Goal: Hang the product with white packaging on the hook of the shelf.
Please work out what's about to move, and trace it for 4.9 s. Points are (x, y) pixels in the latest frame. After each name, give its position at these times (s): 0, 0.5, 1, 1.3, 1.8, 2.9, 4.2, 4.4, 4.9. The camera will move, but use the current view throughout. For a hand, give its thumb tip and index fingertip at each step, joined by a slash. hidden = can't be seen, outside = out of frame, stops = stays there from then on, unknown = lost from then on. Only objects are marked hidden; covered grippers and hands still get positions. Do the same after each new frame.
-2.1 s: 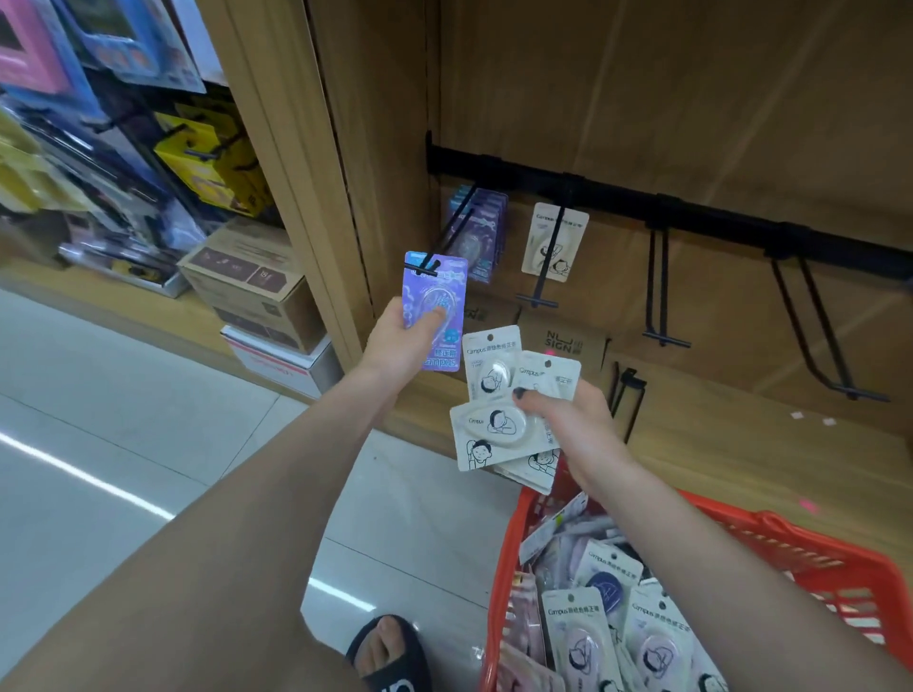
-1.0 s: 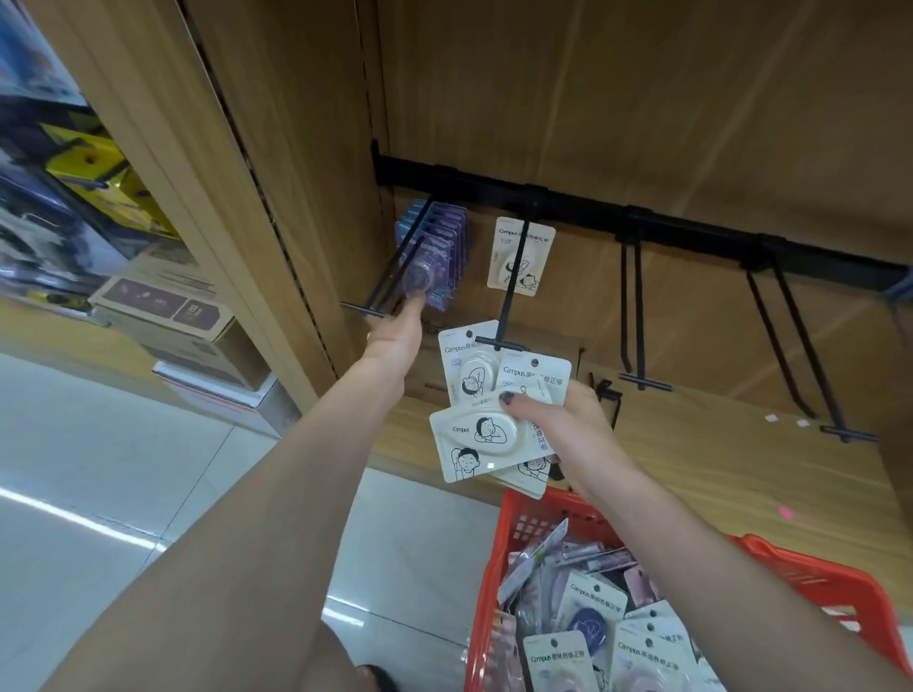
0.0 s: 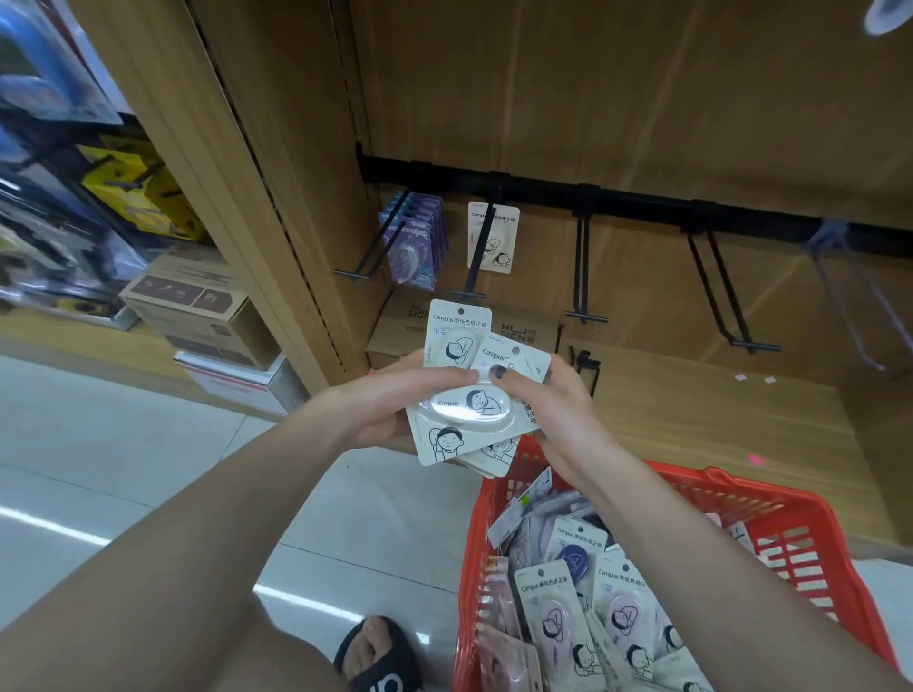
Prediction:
white correction tape pack: (475, 417) (478, 411) (481, 408) (496, 396) (488, 374) (469, 342) (491, 245) stops
white correction tape pack: (456, 338) (443, 336) (464, 330) (439, 323) (409, 317) (393, 313) (432, 301) (432, 313) (429, 325)
white correction tape pack: hidden hidden hidden hidden hidden hidden hidden (445, 376) (498, 371)
pink correction tape on white card: hidden hidden hidden hidden (453, 406) (425, 377) (465, 375) (484, 381) (541, 396)
left hand: (478, 376)/(479, 356) (471, 371)/(470, 355) (475, 371)/(486, 371) (456, 356)/(466, 354) (439, 338)/(448, 336) (419, 339)/(401, 330) (459, 336)/(465, 323) (444, 311)/(448, 305) (430, 345)/(436, 315)
right hand: (492, 376)/(497, 355) (500, 376)/(500, 363) (504, 373)/(495, 350) (525, 370)/(517, 362) (504, 372)/(522, 363) (479, 336)/(480, 321) (453, 374)/(455, 367) (468, 384)/(468, 364) (527, 393)/(513, 378)

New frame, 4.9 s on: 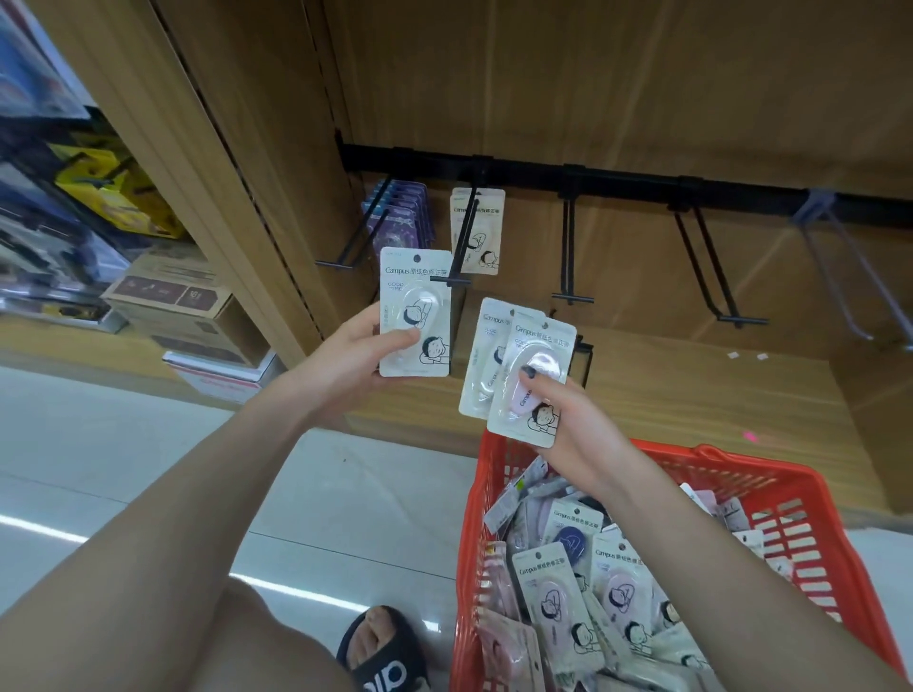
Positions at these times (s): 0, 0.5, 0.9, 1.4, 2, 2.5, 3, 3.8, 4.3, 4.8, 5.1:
white correction tape pack: (415, 312) (433, 334) (455, 332) (455, 320) (477, 248) (478, 233) (478, 233) (478, 233) (478, 233) (478, 233) hidden
white correction tape pack: (488, 357) (489, 366) (507, 365) (507, 361) (507, 335) (499, 337) (469, 360) (455, 336) (461, 308) (465, 292) (468, 265)
pink correction tape on white card: (532, 380) (535, 387) (550, 388) (552, 380) (548, 342) (552, 360) (555, 381) (564, 353) (562, 338) (563, 335) (555, 280)
left hand: (418, 333)/(423, 303) (433, 354)/(446, 329) (453, 354)/(468, 331) (458, 334)/(463, 320) (471, 270)/(467, 291) (478, 273)/(514, 322) (465, 363)/(468, 335) (449, 330)/(448, 316) (456, 307)/(453, 288) (458, 295)/(457, 275) (463, 276)/(456, 257)
right hand: (517, 378)/(504, 363) (521, 385)/(506, 369) (534, 382)/(521, 368) (538, 377)/(523, 364) (530, 345)/(528, 332) (532, 364)/(531, 343) (538, 388)/(546, 361) (562, 356)/(573, 329) (561, 348)/(563, 323) (564, 339)/(562, 330) (552, 286)/(553, 287)

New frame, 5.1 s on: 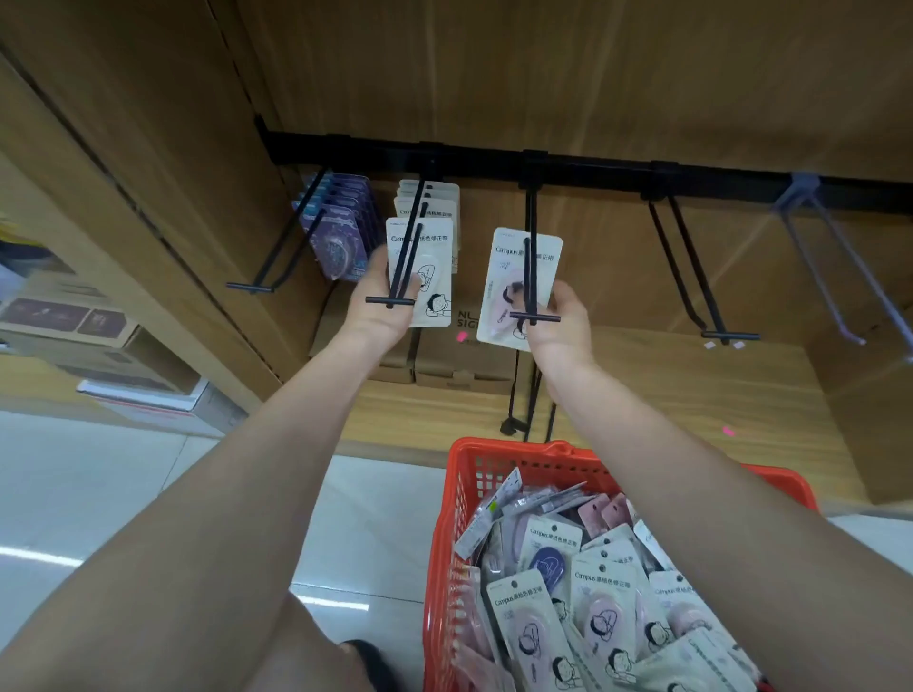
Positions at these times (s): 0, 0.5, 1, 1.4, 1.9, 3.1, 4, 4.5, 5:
white correction tape pack: (421, 271) (430, 244) stops
pink correction tape on white card: (518, 288) (523, 242) (525, 232) stops
white correction tape pack: hidden hidden hidden outside outside outside (644, 566) (654, 575) (657, 544)
white correction tape pack: hidden hidden hidden hidden hidden hidden (630, 613) (607, 619) (580, 582)
pink correction tape on white card: (535, 635) (535, 635) (535, 635) (535, 635) (518, 632) (528, 656) (551, 533) (545, 508) (508, 489)
left hand: (415, 283)/(407, 261) (426, 249)/(389, 230) (505, 450)/(494, 427) (453, 613)/(496, 594) (526, 630)/(532, 575) (551, 633)/(541, 613) (586, 503)/(580, 488) (613, 518)/(606, 502) (568, 540)/(577, 496)
right hand: (516, 293)/(517, 292) (520, 246)/(534, 261) (589, 455)/(588, 440) (595, 653)/(604, 593) (572, 691)/(589, 662) (695, 663)/(662, 640) (646, 578)/(628, 544) (631, 576)/(613, 551) (630, 526)/(602, 511)

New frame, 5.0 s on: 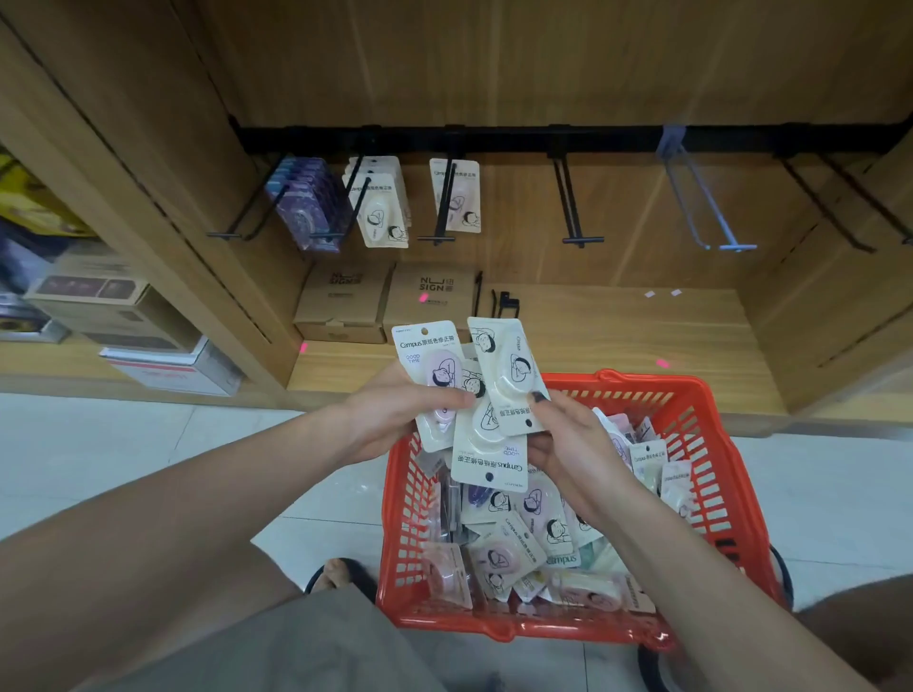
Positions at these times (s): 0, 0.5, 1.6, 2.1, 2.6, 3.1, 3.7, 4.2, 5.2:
white correction tape pack: (508, 374) (501, 348) (460, 351) (451, 340) (427, 344) (342, 289) (363, 248) (373, 216) (373, 216)
white correction tape pack: (489, 445) (497, 421) (386, 367) (396, 372) (333, 354) (310, 349) (314, 343) (339, 313) (463, 314)
pink correction tape on white card: hidden (439, 424) (359, 409) (369, 405) (309, 391) (286, 377) (288, 371) (316, 354) (378, 365)
pink correction tape on white card: (434, 382) (416, 373) (351, 330) (365, 327) (302, 317) (281, 301) (288, 294) (301, 287) (362, 306)
left hand: (471, 405)/(481, 376) (448, 383)/(453, 367) (391, 341)/(384, 322) (397, 338)/(395, 316) (338, 330)/(333, 314) (321, 315)/(305, 297) (320, 306)/(284, 286) (334, 287)/(332, 275) (390, 311)/(395, 289)
right hand: (526, 399)/(506, 392) (521, 383)/(502, 368) (500, 342)/(466, 317) (473, 310)/(484, 311) (433, 334)/(448, 315) (350, 279)/(359, 269) (368, 232)/(380, 240) (368, 236)/(400, 265) (469, 334)/(480, 301)

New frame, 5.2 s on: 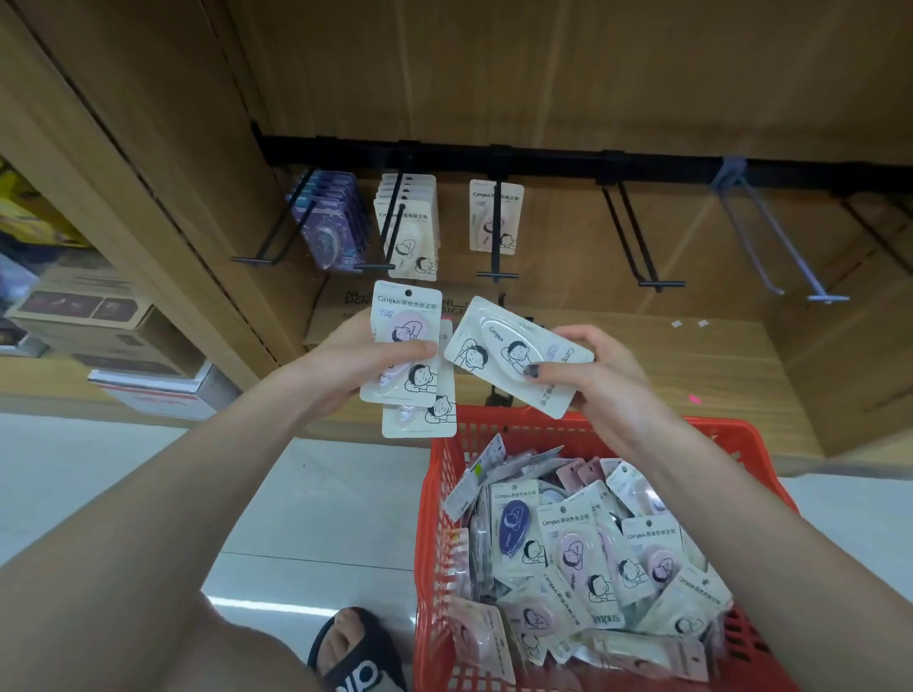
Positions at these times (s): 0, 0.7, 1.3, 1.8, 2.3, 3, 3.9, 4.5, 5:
white correction tape pack: (518, 357) (483, 384) (481, 382) (476, 385) (487, 383) (416, 372) (418, 368) (418, 372) (424, 372)
pink correction tape on white card: (422, 411) (422, 422) (432, 427) (431, 433) (503, 444) (500, 337) (488, 318) (487, 316) (487, 248)
pink correction tape on white card: (402, 342) (434, 339) (434, 336) (432, 333) (435, 336) (371, 321) (378, 313) (382, 314) (390, 315)
left hand: (437, 351)/(442, 325) (472, 339)/(476, 329) (474, 359)/(482, 335) (466, 360)/(457, 324) (491, 360)/(455, 324) (421, 347)/(363, 292) (424, 343)/(367, 284) (425, 348)/(375, 292) (431, 349)/(381, 291)
right hand: (527, 381)/(536, 342) (498, 369)/(510, 352) (494, 355)/(489, 329) (495, 357)/(476, 354) (496, 342)/(494, 349) (505, 340)/(510, 317) (498, 324)/(503, 304) (498, 328)/(503, 312) (484, 248)/(490, 266)

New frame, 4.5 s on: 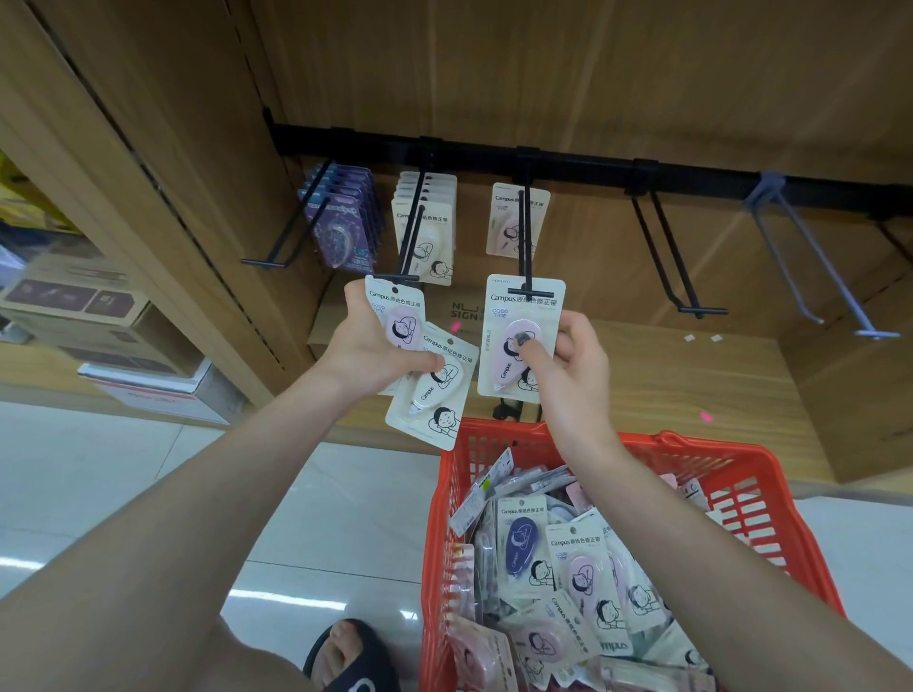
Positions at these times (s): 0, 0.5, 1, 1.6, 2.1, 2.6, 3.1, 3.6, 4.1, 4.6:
white correction tape pack: (434, 387) (440, 386) (451, 375) (499, 372) (451, 375) (421, 360) (404, 337) (399, 336) (409, 324) (412, 305)
pink correction tape on white card: (519, 338) (514, 259) (517, 226) stops
pink correction tape on white card: (398, 324) (406, 325) (407, 318) (395, 343) (442, 361) (491, 379) (512, 334) stops
left hand: (442, 362)/(391, 299) (448, 363)/(397, 298) (453, 353)/(400, 292) (404, 333)/(392, 305) (468, 347)/(461, 334) (439, 341)/(447, 320) (420, 316)/(411, 302) (413, 311)/(412, 304) (416, 303)/(407, 294) (413, 285)/(398, 277)
right hand: (522, 345)/(528, 328) (507, 256)/(511, 275) (493, 309)/(489, 328) (501, 381)/(491, 353) (455, 367)/(466, 347) (495, 383)/(509, 347) (520, 343)/(526, 311) (525, 343)/(526, 318) (532, 340)/(535, 317) (528, 346)/(531, 325)

